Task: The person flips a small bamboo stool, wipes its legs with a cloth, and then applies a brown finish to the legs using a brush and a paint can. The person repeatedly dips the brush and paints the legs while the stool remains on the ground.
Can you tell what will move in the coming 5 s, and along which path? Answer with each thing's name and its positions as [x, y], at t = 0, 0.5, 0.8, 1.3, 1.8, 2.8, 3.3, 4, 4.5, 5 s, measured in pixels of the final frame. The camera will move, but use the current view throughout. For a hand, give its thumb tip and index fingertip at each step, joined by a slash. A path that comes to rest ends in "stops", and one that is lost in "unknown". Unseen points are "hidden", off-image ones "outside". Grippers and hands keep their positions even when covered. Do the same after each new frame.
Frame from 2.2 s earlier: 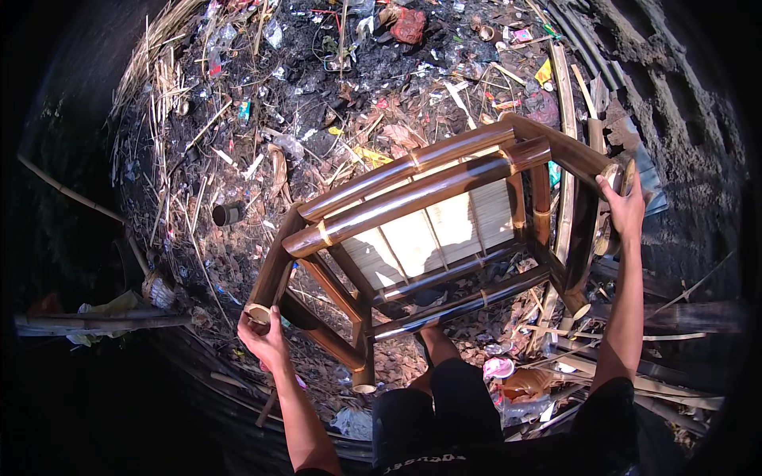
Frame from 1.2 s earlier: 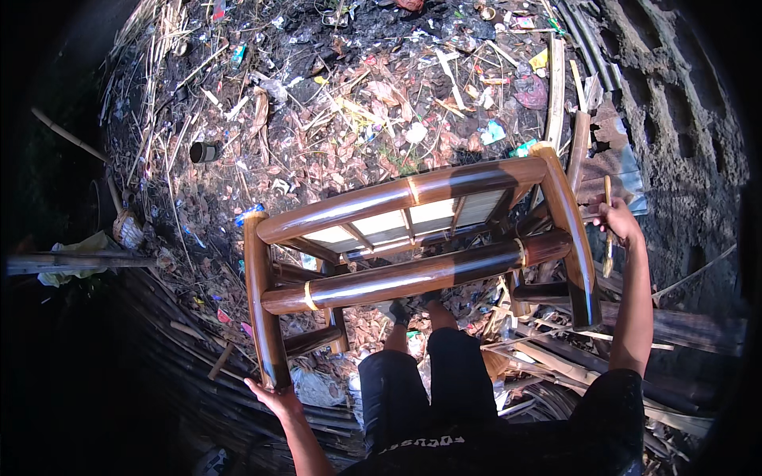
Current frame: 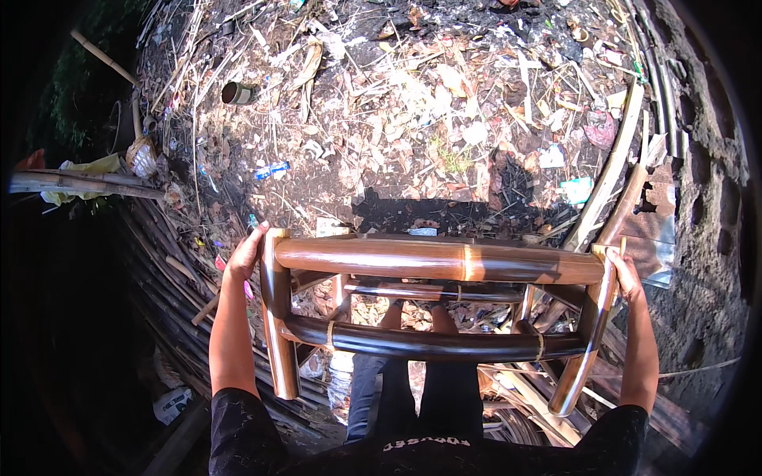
bamboo stool: [441, 292] [453, 282] [451, 185] [428, 125] [426, 167] [417, 179] stops
wooden-handled paintbrush: [621, 262] [664, 327] [739, 263] [664, 246] [584, 299] [487, 315] [426, 321] [405, 353] [408, 388] [352, 347]
left hand: [264, 223]/[278, 230] [188, 298]/[211, 288] [82, 240]/[111, 211] [185, 228]/[199, 210] [244, 277]/[263, 263] [276, 375]/[279, 369] [254, 387]/[262, 390] [220, 236]/[214, 220] [263, 114]/[254, 104] [203, 149]/[210, 135]
right hand: [611, 252]/[605, 259] [650, 329]/[655, 300] [734, 262]/[726, 224] [640, 247]/[654, 206] [561, 308]/[587, 274] [519, 341]/[523, 338] [416, 321]/[434, 314] [406, 338]/[407, 340] [392, 382]/[389, 386] [350, 349]/[354, 350]

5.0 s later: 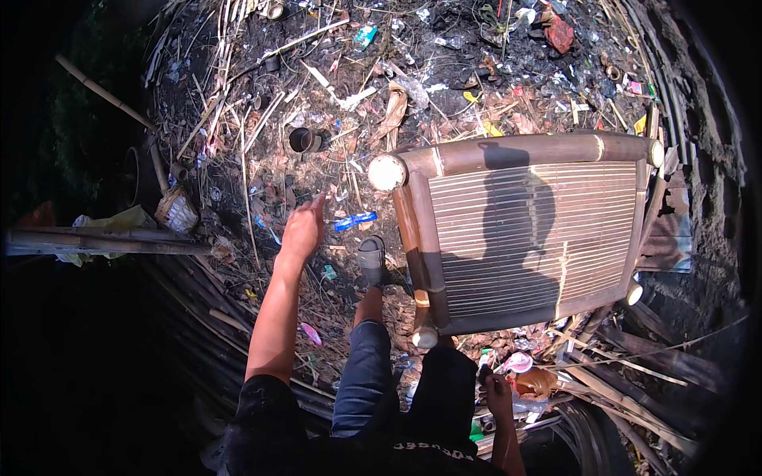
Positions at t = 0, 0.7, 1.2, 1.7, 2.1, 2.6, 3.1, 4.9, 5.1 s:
wooden-handled paintbrush: [488, 377] [482, 381] hidden hidden hidden [406, 287] [385, 269] stops
left hand: [316, 216]/[321, 198] [385, 306]/[378, 301] [391, 207]/[371, 177] [408, 185]/[409, 150] [382, 243]/[379, 221] [415, 308]/[411, 288] [393, 272]/[385, 260] [388, 263]/[381, 257] [389, 265]/[383, 259]
right hand: [489, 379]/[489, 379] [479, 380]/[482, 383] [463, 398]/[464, 400] [479, 379]/[477, 383] [470, 381]/[476, 390] [386, 290]/[403, 277] [393, 204]/[386, 186] [371, 229]/[372, 204] [385, 211]/[388, 185]

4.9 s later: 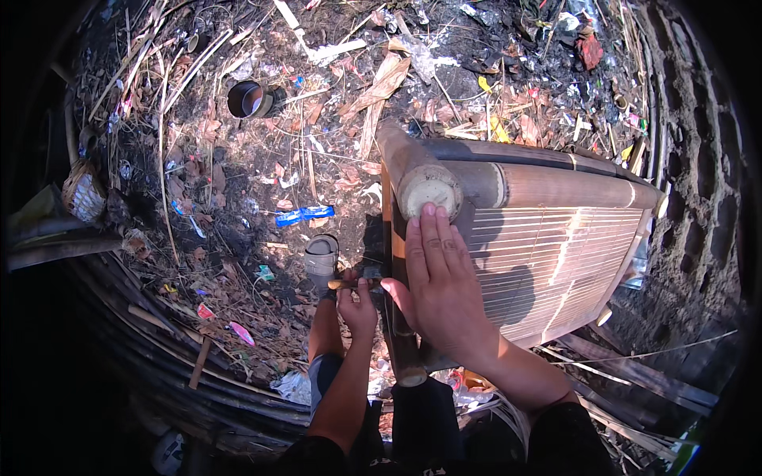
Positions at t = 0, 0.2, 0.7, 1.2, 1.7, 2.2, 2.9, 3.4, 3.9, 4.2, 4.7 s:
wooden-handled paintbrush: [352, 283] [353, 284] [353, 279] [350, 281] [349, 280] [349, 277] [344, 279] [343, 280] [334, 274] [321, 276] [212, 336]
left hand: [361, 282]/[349, 272] [360, 283]/[349, 272] [360, 278]/[349, 268] [359, 279]/[348, 269] [358, 278]/[347, 267] [356, 275]/[345, 265] [356, 278]/[347, 268] [355, 278]/[345, 268] [346, 271]/[339, 263] [327, 272]/[315, 261] [232, 332]/[209, 319]
right hand: [396, 285]/[401, 243] [419, 255]/[434, 214] [401, 277]/[425, 218] [388, 361]/[361, 339] [423, 235]/[419, 210] [513, 196]/[528, 170] [442, 173]/[476, 111] [403, 90]/[430, 38] [408, 159]/[448, 112] [434, 295]/[470, 259] [455, 404]/[462, 393]

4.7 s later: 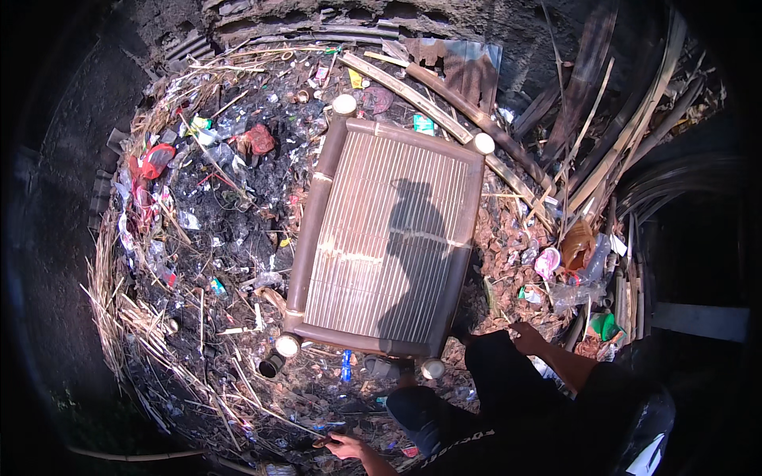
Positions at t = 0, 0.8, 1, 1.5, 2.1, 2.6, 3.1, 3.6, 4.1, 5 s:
wooden-handled paintbrush: [327, 441] outside outside hidden hidden hidden hidden hidden [537, 417] [561, 440]
left hand: [328, 433]/[324, 437] outside outside [503, 451]/[500, 456] [464, 431]/[456, 439] [469, 420]/[462, 430] [486, 431]/[481, 441] [503, 430]/[498, 439] [535, 414]/[529, 430] [553, 430]/[548, 442]
right hand: [513, 336]/[510, 324] [543, 286]/[538, 273] [557, 309]/[551, 294] [544, 245]/[540, 231] [480, 139]/[480, 139] [344, 100]/[349, 97] [321, 103]/[323, 102] [349, 89]/[359, 94] [393, 116]/[389, 97] [486, 280]/[471, 268]

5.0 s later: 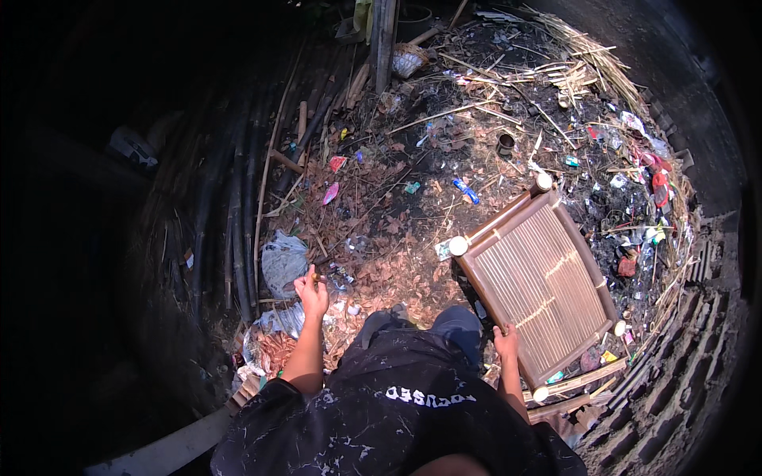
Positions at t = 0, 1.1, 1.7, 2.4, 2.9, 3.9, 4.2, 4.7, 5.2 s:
wooden-handled paintbrush: [314, 277] [372, 149] [457, 171] [506, 223] [522, 260] [527, 261] [527, 261] hidden hidden
left hand: [323, 279]/[313, 265] [379, 155]/[380, 129] [400, 115]/[406, 105] [438, 117]/[441, 117] [447, 85]/[445, 84] [457, 190]/[459, 188] [409, 255]/[413, 255] [303, 317]/[302, 316] [261, 362]/[264, 355]
right hand: [496, 328]/[507, 325] [378, 158]/[383, 146] [451, 164]/[462, 166] [497, 210]/[511, 213] [517, 249]/[532, 259] [321, 141]/[321, 140] [309, 158]/[310, 157] [301, 167]/[302, 168] [258, 208]/[258, 207]

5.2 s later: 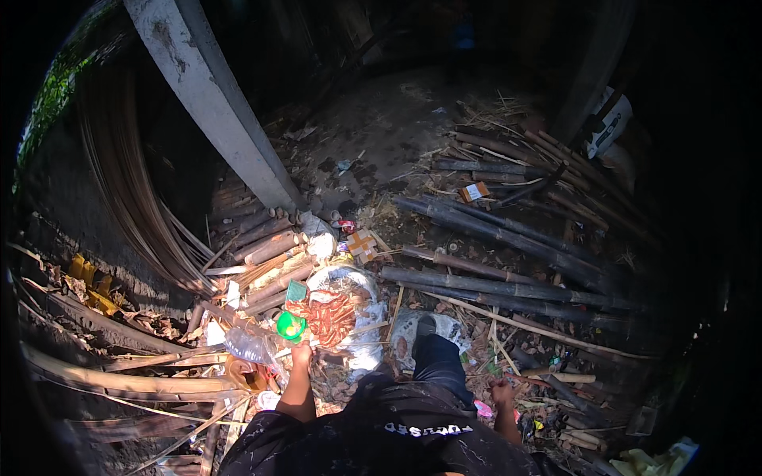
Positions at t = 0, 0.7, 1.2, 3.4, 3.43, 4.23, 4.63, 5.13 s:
left hand: [305, 336]/[312, 343] [337, 308]/[341, 315] [296, 220]/[290, 228] [230, 103]/[224, 104] [230, 104]/[224, 104] [210, 97]/[204, 99] [182, 95]/[177, 97] [186, 77]/[184, 78]
right hand: [488, 380]/[490, 379] [517, 287]/[517, 293] [456, 228]/[457, 233] [366, 141]/[370, 142] [363, 138]/[367, 138] [294, 111]/[296, 110] [262, 106]/[263, 107] [272, 102]/[278, 103]

